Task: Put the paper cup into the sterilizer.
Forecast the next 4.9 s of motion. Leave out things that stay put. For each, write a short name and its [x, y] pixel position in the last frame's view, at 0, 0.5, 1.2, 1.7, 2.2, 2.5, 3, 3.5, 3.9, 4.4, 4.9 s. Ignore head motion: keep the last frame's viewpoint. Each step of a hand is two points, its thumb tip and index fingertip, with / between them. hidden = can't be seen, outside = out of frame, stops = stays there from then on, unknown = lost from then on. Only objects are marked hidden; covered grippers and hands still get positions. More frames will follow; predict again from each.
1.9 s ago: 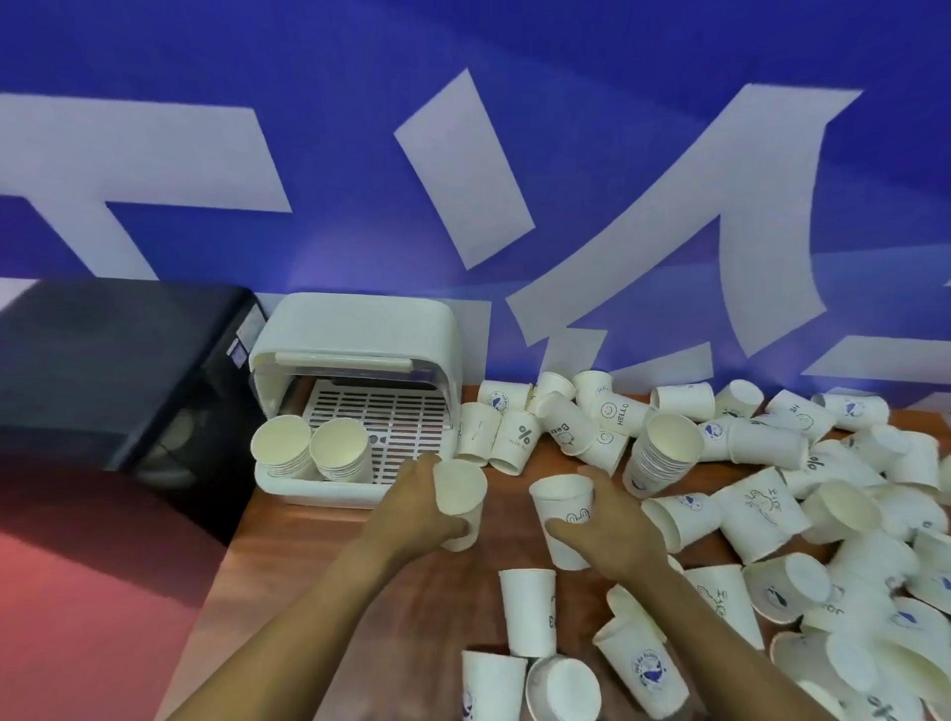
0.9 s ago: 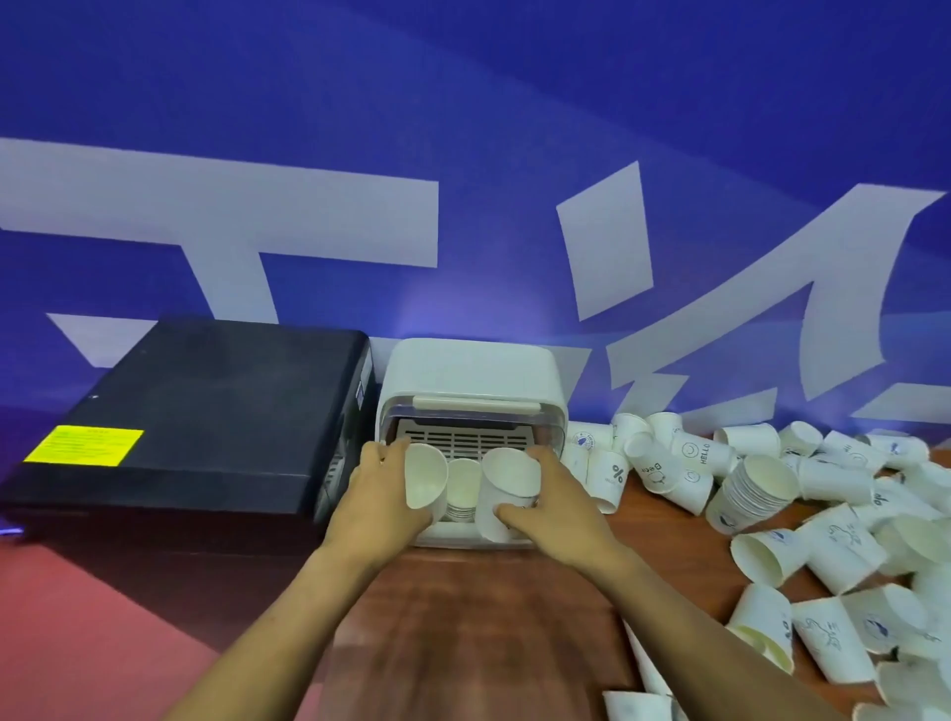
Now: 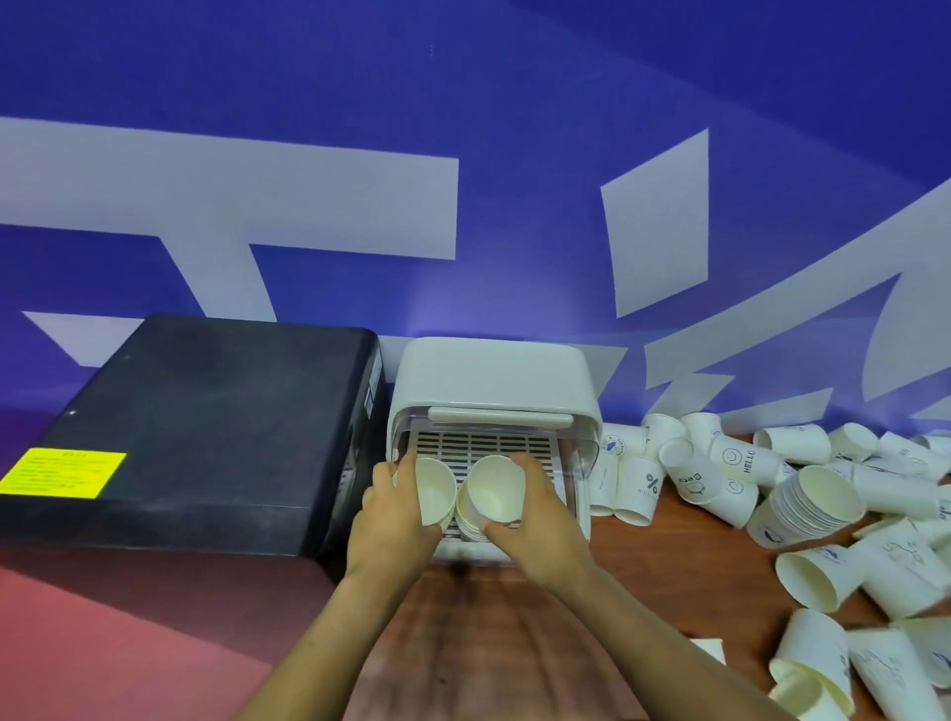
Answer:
white paper cup with black lettering: [709, 650] [709, 650] [709, 650] [709, 650] [713, 684] [723, 687] [667, 640] [503, 593] [431, 507] [428, 486] [433, 488]
white paper cup with blue logo: [808, 697] [808, 697] [808, 697] [808, 697] outside outside [770, 653] [614, 600] [525, 536] [509, 491] [489, 497]
left hand: [436, 516]/[412, 452] [439, 534]/[403, 458] [593, 691]/[570, 608] [733, 683]/[661, 632] [738, 663]/[655, 608] [745, 669]/[671, 600] [694, 635]/[627, 556] [520, 571]/[471, 509] [453, 535]/[424, 463] [452, 510]/[409, 440] [452, 507]/[413, 451]
right hand: [474, 513]/[509, 453] [483, 545]/[510, 466] [649, 675]/[654, 638] [803, 712]/[783, 667] outside/[796, 667] outside/[794, 668] [777, 677]/[751, 568] [610, 608]/[612, 518] [527, 566]/[538, 477] [489, 516]/[515, 445] [476, 523]/[498, 451]

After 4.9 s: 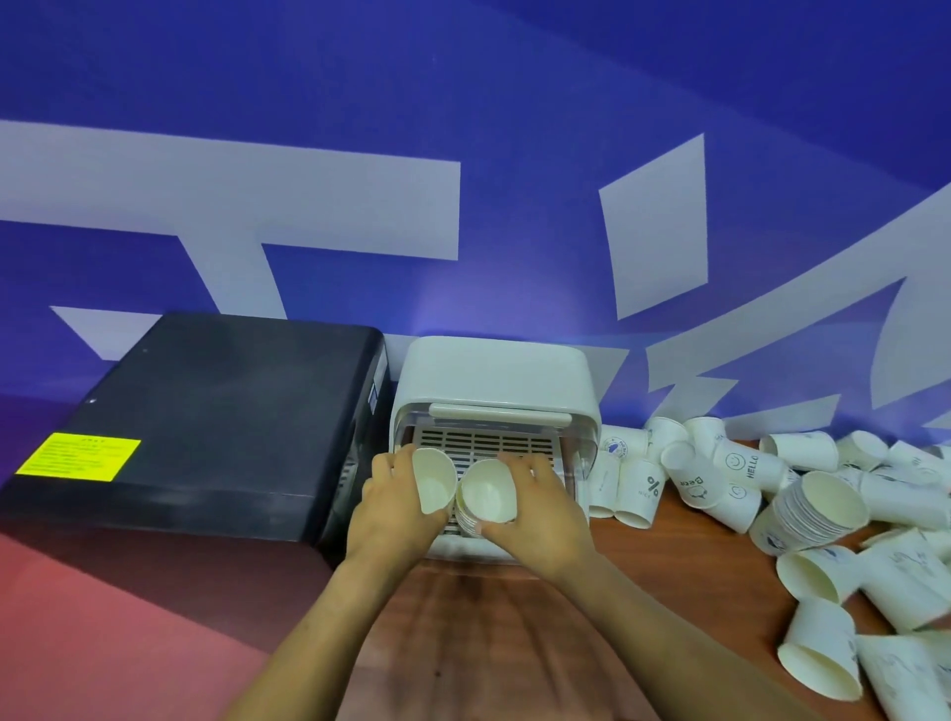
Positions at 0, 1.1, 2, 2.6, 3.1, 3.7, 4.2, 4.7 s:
white paper cup with faint print: [603, 483] [603, 483] [607, 463] [637, 506] [669, 551] [571, 562] [455, 506] [420, 480]
white paper cup with percent sign: [640, 491] [640, 491] [644, 490] [665, 534] [720, 564] [627, 565] [540, 531] [502, 481]
left hand: [450, 501]/[414, 445] [626, 561]/[610, 523] [622, 487]/[614, 441] [639, 516]/[622, 489] [689, 561]/[667, 502] [589, 581]/[564, 497] [473, 534]/[458, 459] [434, 496]/[416, 428]
right hand: [473, 517]/[497, 448] [647, 559]/[648, 538] [657, 496]/[666, 500] [662, 536]/[669, 532] [714, 584]/[737, 513] [626, 598]/[634, 507] [524, 568]/[554, 491] [494, 519]/[527, 441]

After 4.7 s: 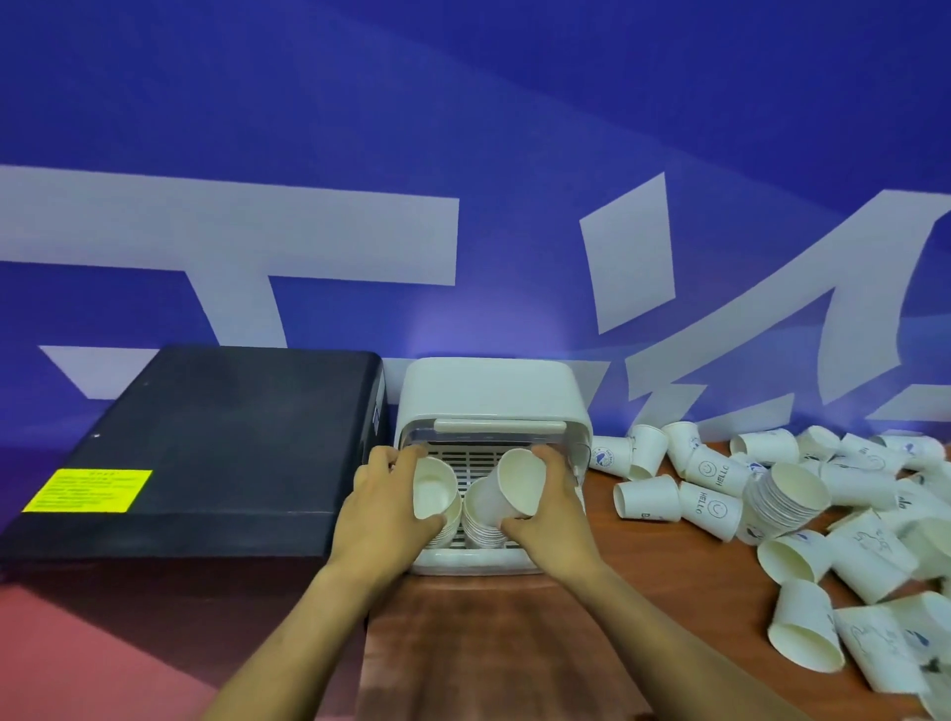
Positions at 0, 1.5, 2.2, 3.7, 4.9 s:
white paper cup with percent sign: [508, 488] [489, 502] stops
white paper cup with blue emblem: outside outside outside [573, 630] [438, 488]
white paper cup with black print: [805, 626] [805, 626] [791, 607] [652, 577] [519, 481]
left hand: [449, 504]/[426, 441] [531, 563]/[530, 516] [730, 705]/[667, 646] [600, 661]/[563, 578] [462, 498]/[427, 441]
right hand: [504, 523]/[529, 448] [542, 569]/[551, 504] [790, 653]/[760, 580] [679, 621]/[663, 534] [502, 513]/[538, 453]

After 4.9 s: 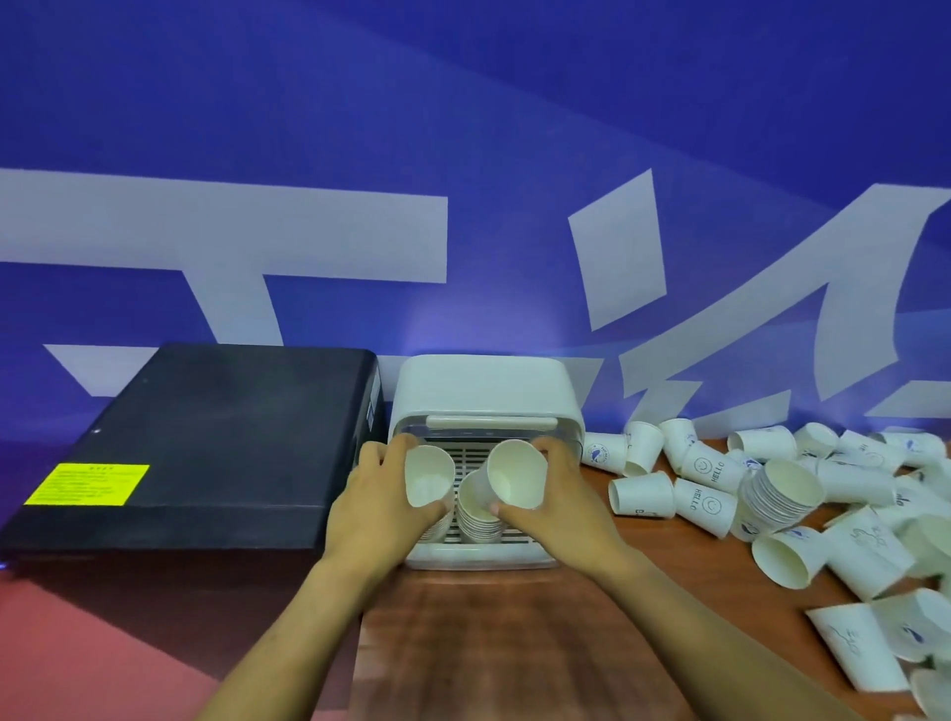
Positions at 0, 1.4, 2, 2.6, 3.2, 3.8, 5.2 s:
white paper cup with black print: [510, 476] [486, 496] stops
white paper cup with rabbit drawing: outside outside outside outside outside outside [473, 579]
white paper cup with smiley face: outside outside outside outside outside outside [572, 581]
left hand: [451, 491]/[417, 436] [446, 526]/[416, 458] [535, 581]/[529, 512] outside/[630, 645] outside/[764, 680] outside/[729, 692] [495, 606]/[453, 515]
right hand: [490, 507]/[527, 447] [475, 532]/[500, 461] [611, 594]/[619, 535] outside/[732, 695] outside outside [573, 590]/[591, 537]

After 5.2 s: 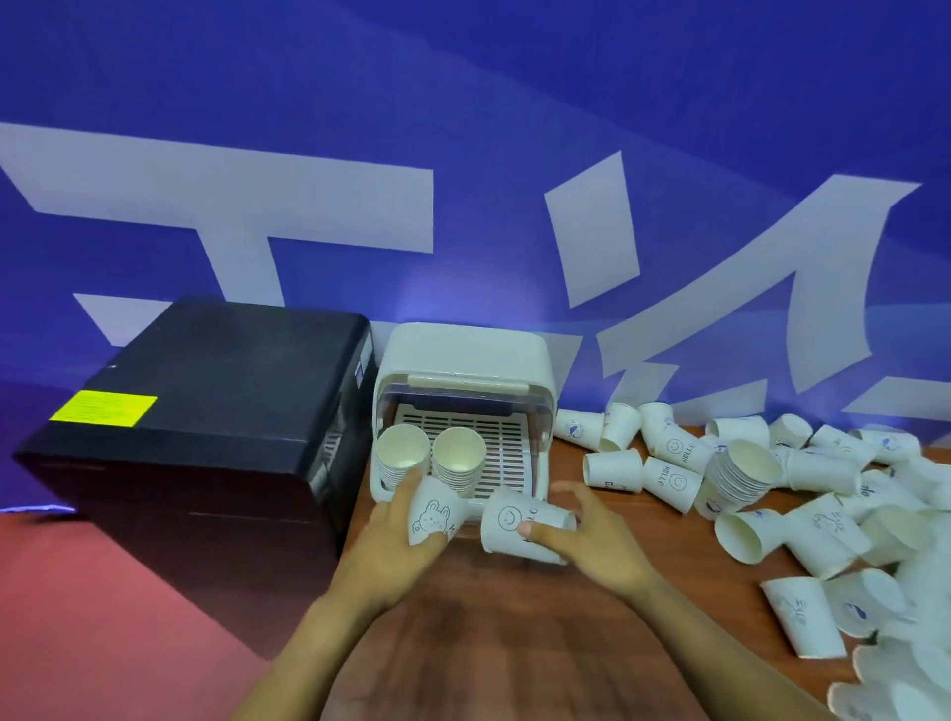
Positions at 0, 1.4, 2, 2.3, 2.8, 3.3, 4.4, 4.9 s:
white paper cup with rabbit drawing: [434, 514] [406, 427] [409, 441] [409, 443] stops
white paper cup with smiley face: [526, 526] [465, 434] [460, 442] stops
white paper cup with small lettering: [614, 470] [614, 470] [614, 470] [614, 470] [614, 470] [614, 470] [631, 473] [623, 531]
white HELLO smiley paper cup: [672, 483] [672, 483] [672, 483] [672, 483] [672, 483] [672, 483] [651, 477] [645, 520]
left hand: [446, 531]/[420, 456] [432, 443]/[399, 398] [420, 447]/[392, 408] [420, 448]/[392, 409] [493, 504]/[493, 469] [590, 519]/[585, 488] [635, 484]/[633, 442] [627, 540]/[615, 500]
right hand: [519, 525]/[545, 487] [444, 458]/[479, 405] [458, 453]/[478, 414] [458, 458]/[476, 420] [536, 516]/[545, 483] [630, 520]/[630, 489] [663, 484]/[650, 453] [662, 528]/[648, 491]

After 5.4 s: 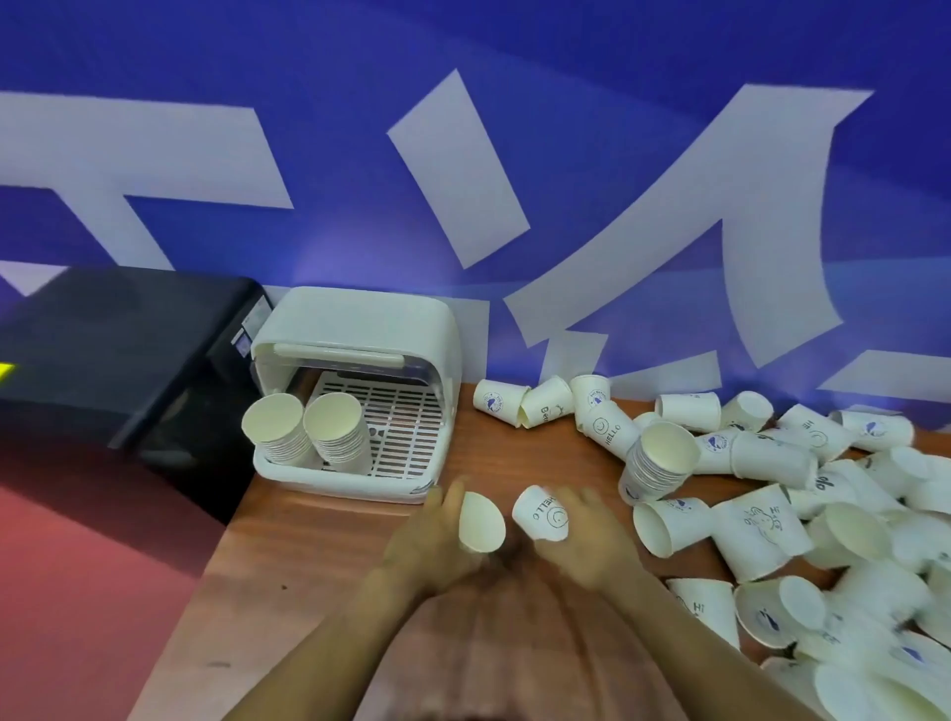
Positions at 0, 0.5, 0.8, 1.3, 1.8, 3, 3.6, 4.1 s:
white paper cup with small lettering: [477, 525] [380, 534] [286, 533] [208, 407] [248, 404] [268, 415] stops
white HELLO smiley paper cup: [542, 514] [461, 535] [366, 525] [304, 429] [300, 408] [330, 417] stops
left hand: [497, 556]/[470, 485] [390, 564]/[386, 484] [291, 561]/[300, 482] [218, 431]/[205, 356] [255, 420]/[238, 357] [290, 495]/[311, 461] [470, 592]/[471, 554] [661, 640]/[639, 595]
right hand: [533, 540]/[545, 484] [444, 555]/[487, 499] [357, 559]/[396, 501] [287, 451]/[334, 381] [281, 419]/[314, 366] [365, 487]/[390, 449] [540, 590]/[544, 565] [752, 629]/[743, 595]

